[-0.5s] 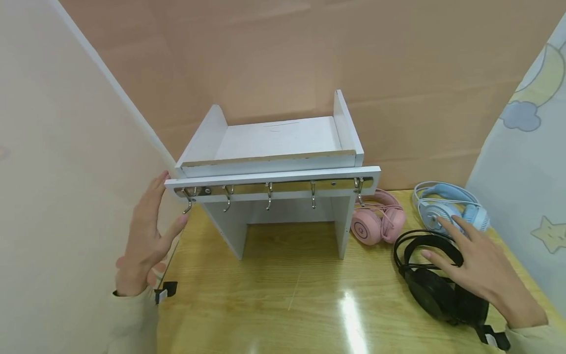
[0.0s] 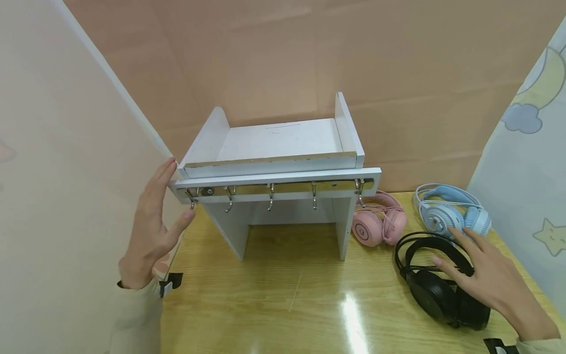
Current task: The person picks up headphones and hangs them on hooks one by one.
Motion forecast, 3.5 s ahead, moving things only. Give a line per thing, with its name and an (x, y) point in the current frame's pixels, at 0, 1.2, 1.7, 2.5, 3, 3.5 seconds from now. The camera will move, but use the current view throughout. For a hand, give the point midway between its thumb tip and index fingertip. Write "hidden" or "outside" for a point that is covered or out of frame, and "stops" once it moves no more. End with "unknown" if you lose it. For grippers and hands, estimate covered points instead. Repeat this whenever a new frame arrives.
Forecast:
left hand: (185, 187) (202, 179) (196, 175) (194, 167) stops
right hand: (451, 245) (465, 255) unknown

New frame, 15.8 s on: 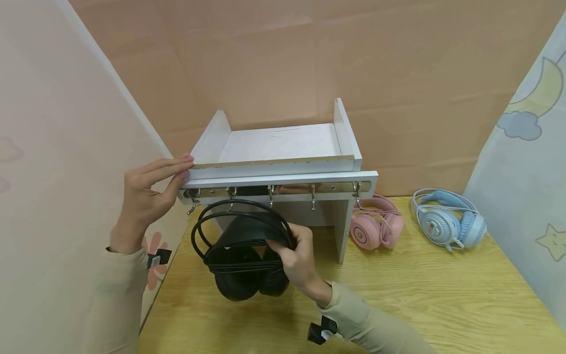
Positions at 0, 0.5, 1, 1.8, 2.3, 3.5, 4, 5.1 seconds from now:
black headphones: (245, 252) (235, 252) (226, 254) (217, 258) (214, 256) (211, 251) (208, 247) (208, 241)
right hand: (272, 246) (256, 243) (242, 244) (226, 247) (221, 247) (218, 243) (217, 240) (222, 238)

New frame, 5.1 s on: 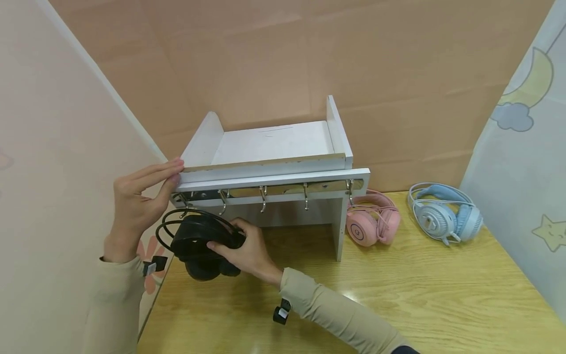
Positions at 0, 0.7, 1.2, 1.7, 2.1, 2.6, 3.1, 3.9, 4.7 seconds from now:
right hand: (217, 241) (222, 244) (234, 246) (249, 247) (267, 247) (294, 247) (319, 241) (349, 232) (368, 219)

